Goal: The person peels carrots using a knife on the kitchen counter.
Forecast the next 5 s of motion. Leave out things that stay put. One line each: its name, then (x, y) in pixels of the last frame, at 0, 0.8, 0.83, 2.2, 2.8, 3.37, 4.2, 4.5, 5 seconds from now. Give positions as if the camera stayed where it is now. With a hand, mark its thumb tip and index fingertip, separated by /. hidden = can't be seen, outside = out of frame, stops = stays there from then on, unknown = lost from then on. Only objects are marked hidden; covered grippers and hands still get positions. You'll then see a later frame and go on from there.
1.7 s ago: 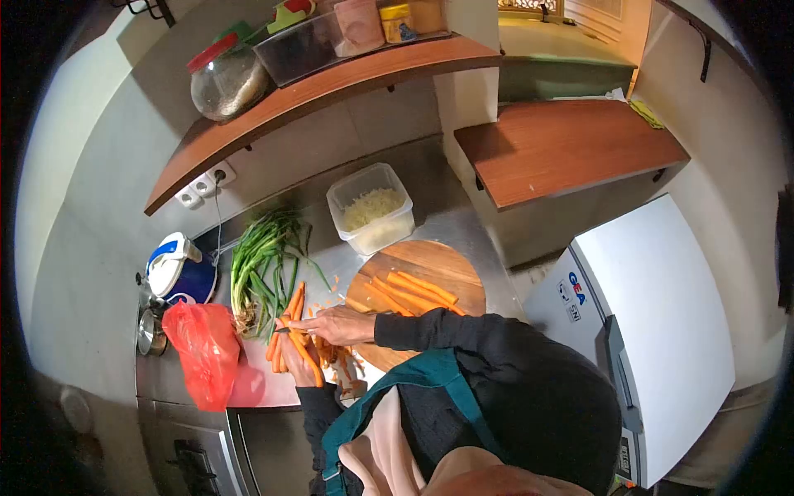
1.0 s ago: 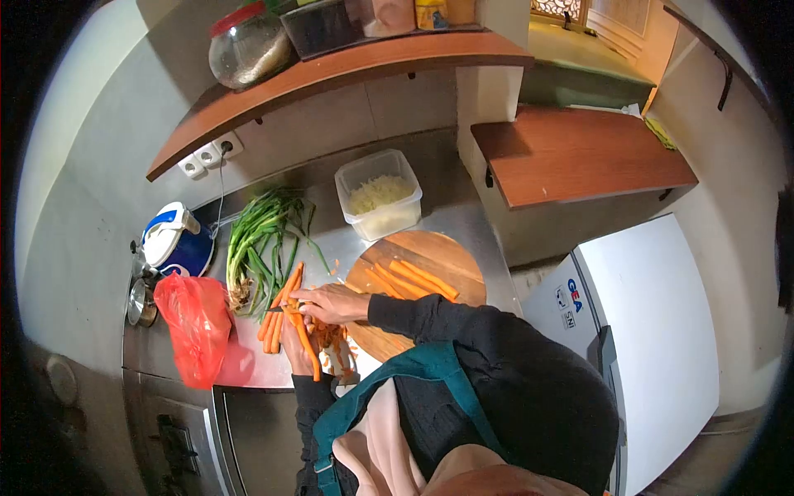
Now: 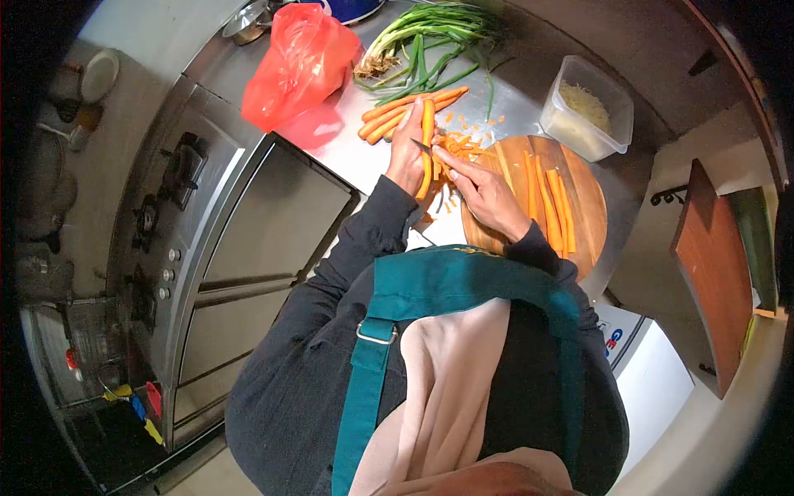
kitchen knife: (427, 149) (436, 123) (436, 123) (438, 130) (449, 119) (443, 110) (425, 148) (427, 150) (434, 130)
slender carrot: (427, 149) (429, 160) (429, 160) (433, 155) (434, 167) (430, 163) (420, 142) (425, 145) (431, 150)
left hand: (415, 100)/(429, 106) (423, 110)/(442, 113) (423, 110)/(442, 114) (424, 101)/(439, 104) (441, 114)/(455, 118) (443, 122)/(455, 124) (412, 96)/(425, 107) (414, 96)/(429, 104) (424, 97)/(438, 107)
right hand: (456, 177)/(441, 154) (460, 148)/(449, 121) (460, 147)/(448, 121) (458, 152)/(447, 126) (465, 139)/(469, 106) (463, 133)/(461, 114) (454, 175)/(441, 154) (454, 175)/(441, 153) (457, 154)/(448, 124)

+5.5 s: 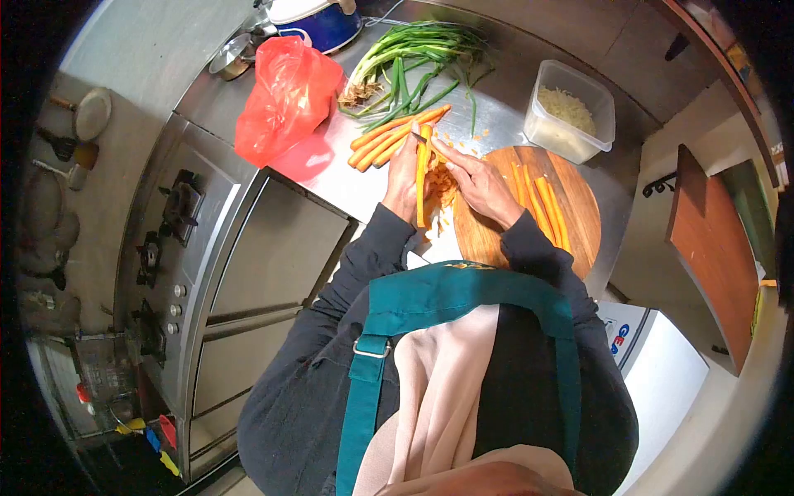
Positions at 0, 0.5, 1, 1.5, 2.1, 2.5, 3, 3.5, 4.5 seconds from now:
kitchen knife: (426, 140) (434, 129) (412, 180) (416, 156) (425, 145) (432, 141) (414, 154) (427, 134) (418, 163)
slender carrot: (422, 177) (417, 178) (410, 166) (418, 172) (421, 176) (423, 181) (421, 181) (421, 186) (413, 172)
left hand: (413, 126)/(430, 128) (409, 132)/(423, 139) (396, 120)/(412, 133) (408, 125)/(420, 134) (408, 128)/(422, 131) (418, 130)/(431, 134) (417, 126)/(429, 129) (418, 131)/(434, 131) (410, 123)/(425, 132)
right hand: (452, 165)/(438, 140) (455, 153)/(444, 125) (443, 204)/(424, 176) (442, 183)/(429, 156) (451, 170)/(439, 143) (451, 163)/(449, 127) (436, 168)/(438, 132) (444, 150)/(441, 131) (446, 190)/(432, 162)

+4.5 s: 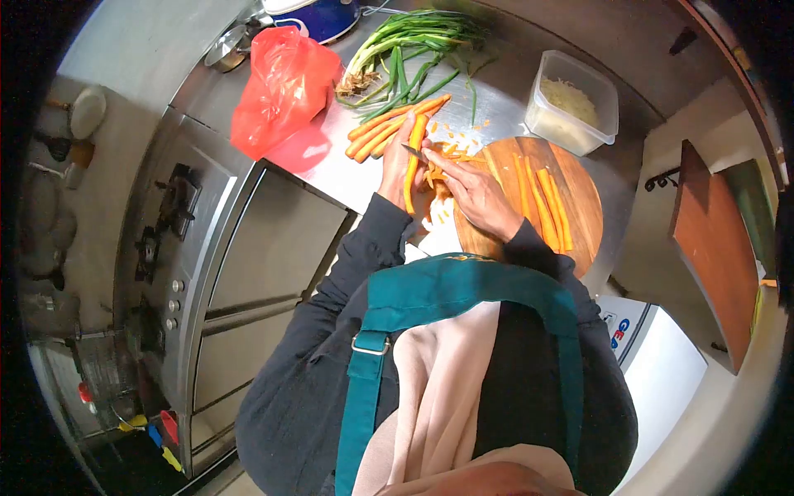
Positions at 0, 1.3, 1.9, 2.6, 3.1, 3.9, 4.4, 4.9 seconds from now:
kitchen knife: (417, 154) (419, 147) (423, 136) (441, 124) (468, 167) (447, 165) (447, 177) (526, 246)
slender carrot: (412, 164) (421, 169) (422, 171) (420, 176) (412, 151) (415, 151) (416, 162) (501, 185)
left hand: (409, 113)/(425, 122) (417, 116)/(430, 117) (422, 120)/(434, 120) (420, 127)/(435, 135) (425, 153)/(420, 132) (422, 157)/(422, 152) (413, 174)/(419, 162) (420, 164)/(420, 162)
right hand: (446, 182)/(432, 153) (442, 164)/(445, 121) (442, 152)/(445, 115) (453, 138)/(447, 123) (463, 141)/(456, 153) (438, 134)/(436, 144) (443, 146)/(435, 160) (533, 189)/(531, 195)

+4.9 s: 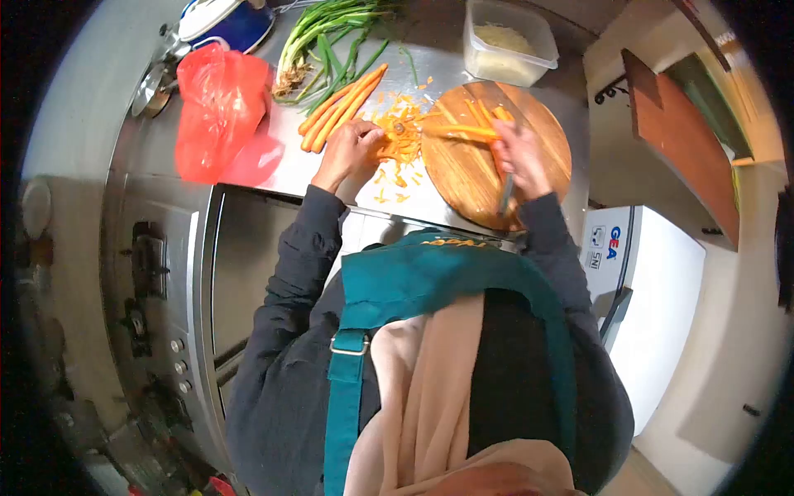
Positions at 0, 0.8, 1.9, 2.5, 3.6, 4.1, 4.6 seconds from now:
kitchen knife: (507, 180) (537, 176) (404, 73) (404, 130) (358, 112) stops
slender carrot: (464, 130) (485, 140) stops
long thick carrot: hidden (345, 103) (351, 137) (341, 151) (351, 141) (353, 141) (349, 148)
left hand: (380, 133)/(378, 133) (340, 112)/(333, 106) (349, 138)/(352, 135) (335, 134)/(347, 130) (344, 117)/(356, 106) (344, 119)/(358, 113) (344, 125)/(354, 117)
right hand: (498, 124)/(496, 131) (523, 159)/(511, 167) (406, 67)/(391, 78) (398, 126)/(405, 116) (383, 129)/(366, 100) (380, 128)/(382, 80) (376, 122)/(386, 65)

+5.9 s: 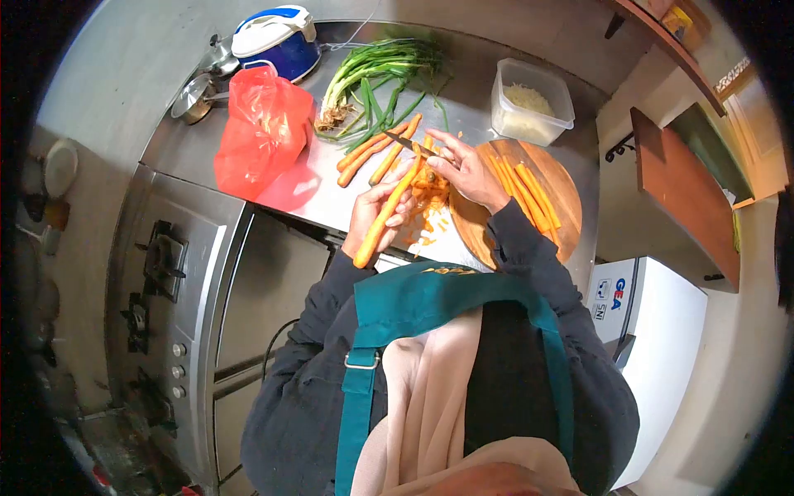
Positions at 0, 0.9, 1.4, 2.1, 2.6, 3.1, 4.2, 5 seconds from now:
kitchen knife: (419, 149) (443, 133) (404, 168) (418, 140) (403, 162) (405, 152) (418, 137) (422, 141)
long thick carrot: (393, 202) (397, 203) (401, 181) (406, 185) (403, 180) (400, 185) (392, 192) (385, 191)
left hand: (394, 184)/(412, 166) (400, 184)/(418, 174) (396, 152)/(409, 150) (402, 154)/(413, 145) (395, 152)/(410, 148) (394, 156)/(407, 154) (395, 169)/(408, 169) (385, 162)/(404, 163)
right hand: (430, 160)/(429, 129) (449, 143)/(442, 141) (432, 194)/(417, 168) (443, 165)/(431, 141) (430, 184)/(416, 160) (431, 175)/(419, 148) (428, 152)/(426, 125) (436, 156)/(427, 138)

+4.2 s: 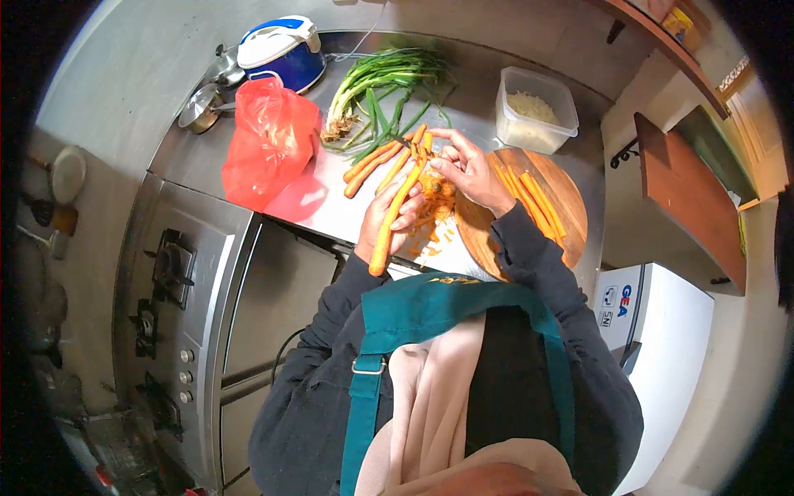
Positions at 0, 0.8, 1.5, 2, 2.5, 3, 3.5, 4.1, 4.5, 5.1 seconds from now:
kitchen knife: (422, 150) (426, 153) (406, 166) (397, 183) (414, 160) (417, 158) (428, 150) (427, 145) (435, 135) (410, 182)
long thick carrot: (397, 205) (391, 203) (399, 187) (397, 188) (403, 194) (403, 199) (404, 199) (400, 200) (403, 202) (406, 182)
left hand: (399, 182)/(413, 182) (390, 174)/(409, 175) (390, 157)/(403, 170) (386, 160)/(399, 168) (397, 163)/(409, 165) (401, 168)/(413, 175) (405, 170)/(421, 173) (399, 165)/(416, 165) (399, 171)/(416, 176) (399, 152)/(412, 152)
right hand: (432, 165)/(430, 138) (441, 169)/(431, 150) (435, 190)/(418, 164) (425, 206)/(408, 181) (435, 177)/(427, 147) (433, 172)/(440, 136) (438, 164)/(443, 129) (435, 154)/(432, 137) (442, 146)/(435, 139) (442, 200)/(422, 176)

